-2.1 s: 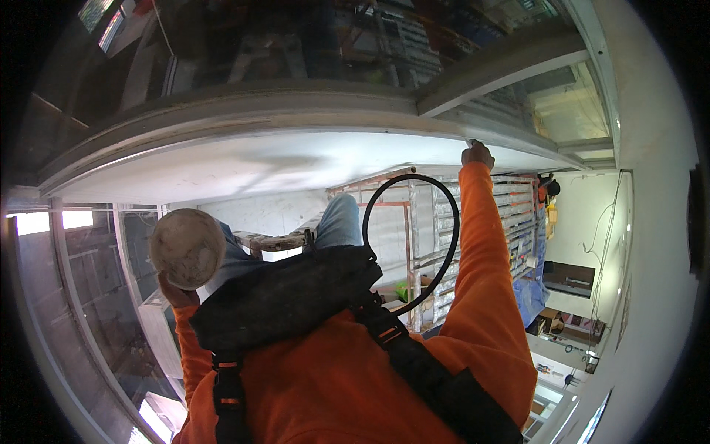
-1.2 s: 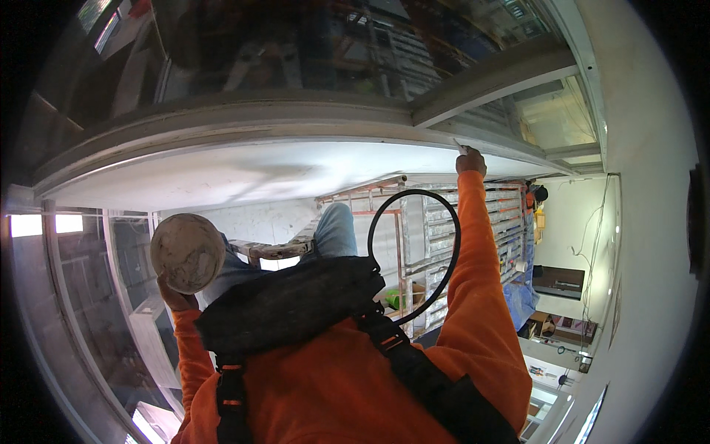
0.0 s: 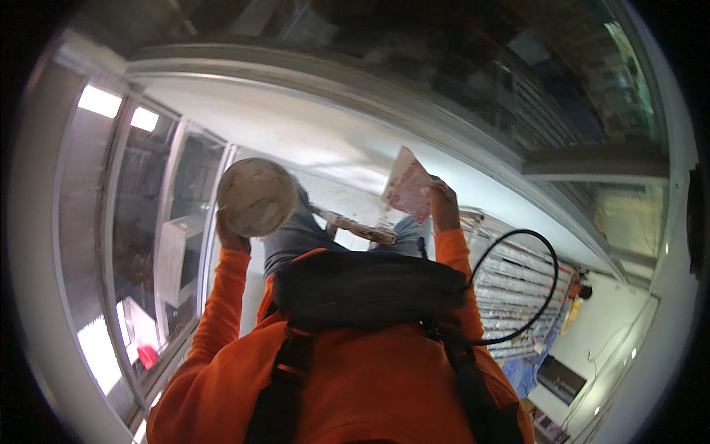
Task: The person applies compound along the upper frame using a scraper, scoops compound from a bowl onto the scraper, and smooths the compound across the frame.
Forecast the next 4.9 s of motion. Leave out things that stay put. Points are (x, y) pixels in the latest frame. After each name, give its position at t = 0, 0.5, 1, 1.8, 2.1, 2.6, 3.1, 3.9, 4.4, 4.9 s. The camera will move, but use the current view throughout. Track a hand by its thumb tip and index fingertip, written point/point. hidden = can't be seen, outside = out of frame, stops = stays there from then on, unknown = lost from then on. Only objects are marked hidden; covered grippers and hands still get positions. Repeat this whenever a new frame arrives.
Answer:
round bowl of compound: (256, 198) (261, 190) (348, 172) (397, 209) (375, 207) (387, 207) (383, 220) (408, 219) (410, 216) (411, 210)
flat pink scraper: (409, 185) (382, 191) (425, 195) (412, 262) (372, 254) (385, 251) (393, 258) hidden hidden (381, 253)
left hand: (226, 207)/(233, 193) (227, 210)/(243, 203) (300, 188)/(312, 186) (371, 216)/(367, 204) (344, 219)/(346, 204) (367, 214)/(353, 198) (361, 222)/(352, 210) (380, 232)/(368, 222) (388, 233)/(375, 219) (377, 222)/(380, 207)
right hand: (426, 185)/(419, 180) (391, 199)/(387, 197) (427, 211)/(422, 208) (363, 259)/(361, 262) (370, 254)/(367, 256) (376, 255)/(368, 260) (369, 261)/(369, 266) (365, 256)/(378, 257) (378, 248)/(383, 249) (384, 257)/(387, 254)

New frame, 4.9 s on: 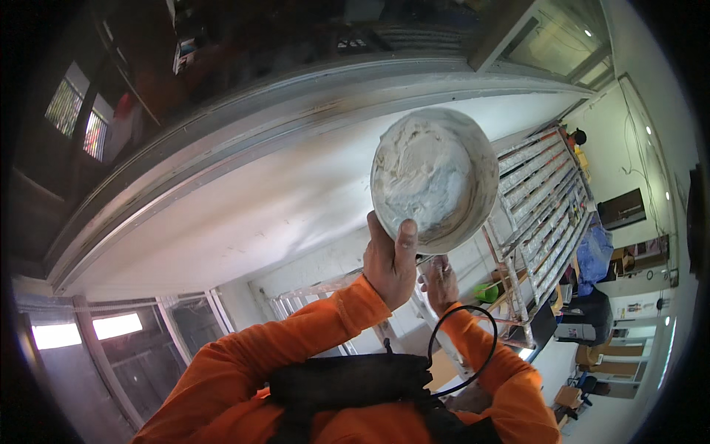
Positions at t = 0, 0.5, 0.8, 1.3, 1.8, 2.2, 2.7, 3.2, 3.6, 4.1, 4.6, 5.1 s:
round bowl of compound: (434, 180) (366, 215) (238, 254) (214, 271) (212, 299) (189, 291) (149, 294) (149, 282) (218, 237) (228, 240) (228, 243) (231, 238)
flat pink scraper: (428, 262) (453, 249) (447, 237) hidden hidden hidden (378, 125) (250, 282) (264, 279) (269, 274) (268, 276) (273, 270)
left hand: (414, 227)/(397, 211) (317, 236)/(336, 221) (209, 272)/(220, 261) (193, 285)/(199, 274) (188, 310)/(194, 298) (175, 318)/(182, 300) (138, 328)/(137, 302) (138, 313)/(148, 283) (144, 282)/(154, 270) (55, 271)/(46, 268) (51, 277)/(45, 269) (46, 261)/(47, 267)
right hand: (435, 263)/(432, 258) (449, 260)/(448, 256) (446, 254)/(446, 246) (463, 242)/(469, 235) (448, 201)/(458, 192) (462, 163)/(469, 151) (425, 150)/(417, 137) (228, 228)/(218, 212) (250, 231)/(241, 228) (260, 228)/(256, 228) (258, 229)/(253, 231) (266, 236)/(263, 226)

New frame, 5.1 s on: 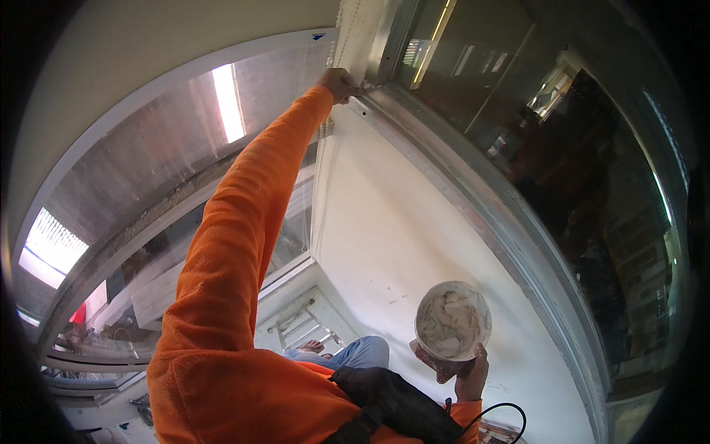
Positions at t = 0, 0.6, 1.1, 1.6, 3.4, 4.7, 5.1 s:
left hand: (361, 89)/(353, 89) (364, 88)/(357, 90) (366, 89)/(358, 89) (361, 89)/(366, 88) (346, 86)/(353, 83) (447, 271)/(477, 264) (445, 193)/(471, 185)

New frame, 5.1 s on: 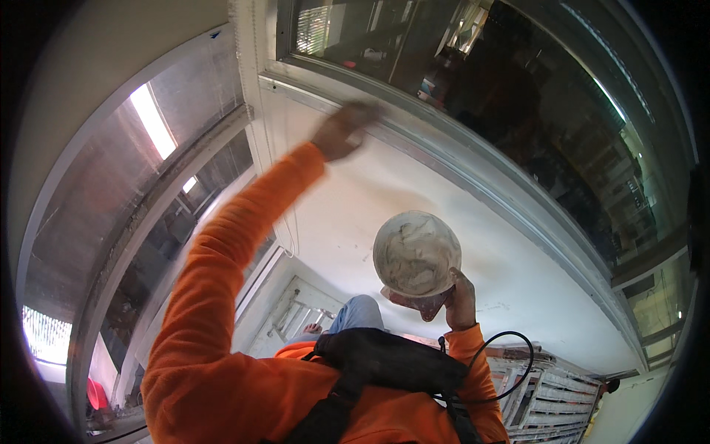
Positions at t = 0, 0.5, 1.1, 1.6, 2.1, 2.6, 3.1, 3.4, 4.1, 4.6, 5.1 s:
round bowl of compound: (417, 254) (397, 254) (351, 245) (364, 258) (349, 248) (238, 231) (181, 208) (185, 212) (184, 220) stops
flat pink scraper: (418, 301) (401, 302) (445, 268) (388, 243) (384, 268) (516, 259) (533, 239) (533, 249) (531, 229) (526, 212) (514, 216)
left hand: (362, 134)/(382, 117) (325, 223)/(338, 223) (320, 245)/(330, 238) (345, 258)/(346, 238) (325, 232)/(333, 228) (209, 229)/(215, 224) (158, 208)/(153, 196) (162, 198)/(165, 190) (163, 198)/(165, 195) (158, 203)/(161, 195) (163, 200)/(167, 191)
right hand: (456, 275)/(444, 269) (434, 271)/(426, 264) (458, 264)/(473, 245) (394, 252)/(382, 235) (387, 263)/(380, 255) (515, 273)/(522, 260) (508, 255)/(524, 232) (516, 266)/(523, 242) (547, 257)/(540, 233) (538, 248)/(533, 218) (547, 252)/(532, 230)

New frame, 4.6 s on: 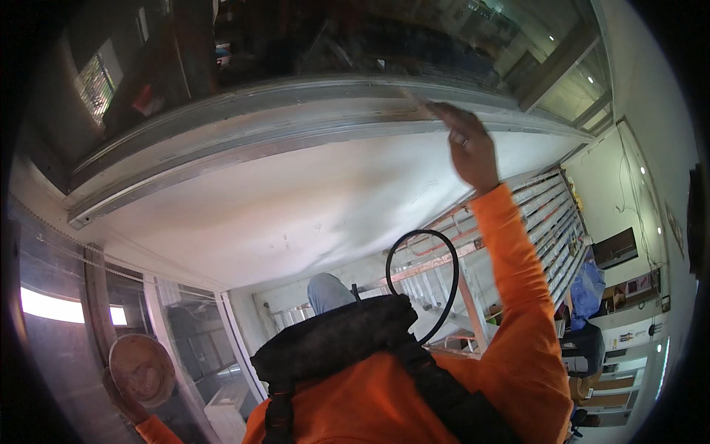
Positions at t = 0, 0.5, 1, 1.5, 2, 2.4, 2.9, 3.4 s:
flat pink scraper: (422, 103) (408, 112) (407, 113) (403, 109) (445, 111) (454, 120) (491, 120) (466, 116)
right hand: (457, 130)/(435, 106) (465, 127)/(436, 115) (460, 124)/(439, 109) (444, 115)/(425, 103) (467, 115)/(449, 102) (457, 146)/(442, 123) (497, 112)/(498, 114) (442, 89)/(461, 92)

